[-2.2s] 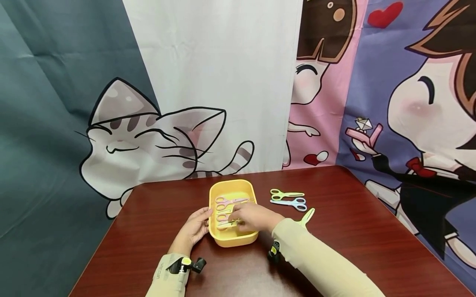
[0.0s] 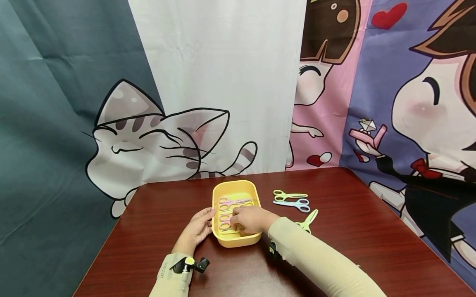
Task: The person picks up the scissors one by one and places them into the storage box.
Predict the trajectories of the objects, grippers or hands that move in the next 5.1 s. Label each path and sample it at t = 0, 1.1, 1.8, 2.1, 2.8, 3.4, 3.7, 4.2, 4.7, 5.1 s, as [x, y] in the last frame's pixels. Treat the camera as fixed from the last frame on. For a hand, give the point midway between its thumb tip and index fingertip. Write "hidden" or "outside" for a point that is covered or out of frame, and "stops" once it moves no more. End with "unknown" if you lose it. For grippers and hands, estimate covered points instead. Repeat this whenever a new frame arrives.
green scissors: [308, 221] [308, 221] [308, 221] [308, 221] [306, 224] [303, 225] [300, 224] [289, 211] [255, 199] [240, 204]
right hand: [237, 232] [235, 229] [251, 208] [271, 204] [306, 225] [304, 225] [300, 226] [288, 215] [257, 200] [241, 204]

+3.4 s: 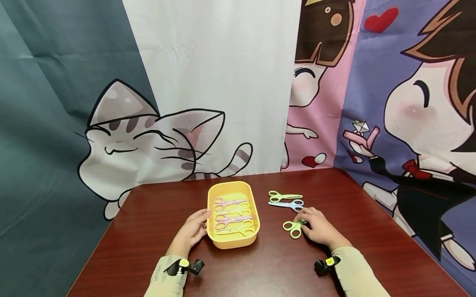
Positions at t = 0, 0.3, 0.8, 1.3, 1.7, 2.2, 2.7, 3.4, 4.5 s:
green scissors: [298, 225] [295, 225] [284, 212] [251, 200] [235, 205] [229, 214] [228, 219] [228, 223] [231, 222]
right hand: [299, 226] [295, 226] [283, 215] [252, 201] [236, 205] [228, 219] [229, 222] [230, 222] [236, 207]

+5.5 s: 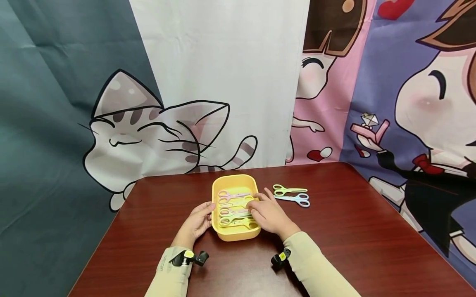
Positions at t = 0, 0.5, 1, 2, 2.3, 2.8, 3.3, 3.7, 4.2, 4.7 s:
light blue scissors: [294, 199] [294, 199] [294, 199] [294, 199] [292, 198] [290, 198] [288, 199] [283, 188] [251, 181] [233, 194]
right hand: [249, 210] [249, 213] [250, 214] [284, 194] [295, 196] [291, 200] [291, 200] [285, 191] [253, 182] [237, 196]

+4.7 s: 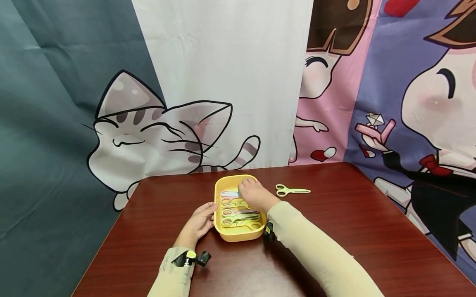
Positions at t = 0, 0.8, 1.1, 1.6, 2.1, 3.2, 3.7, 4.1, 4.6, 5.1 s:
light blue scissors: [236, 195] [237, 207] [237, 207] [237, 208] [239, 209] [235, 209] [235, 209] [242, 208] stops
right hand: [240, 196] [239, 203] [238, 205] [239, 209] [239, 211] [241, 219] [239, 216] [240, 199] [263, 184] [280, 187]

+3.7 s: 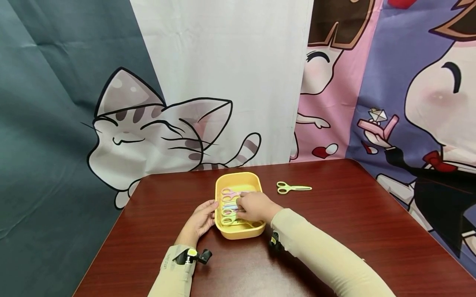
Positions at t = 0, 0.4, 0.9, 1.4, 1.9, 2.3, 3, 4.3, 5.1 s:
green scissors: [292, 188] [292, 188] [292, 188] [286, 187] [291, 188] [291, 189] [291, 188] [244, 175] [235, 194]
right hand: [240, 214] [241, 197] [264, 182] [281, 185] [289, 186] [292, 187] [290, 188] [243, 174] [234, 193]

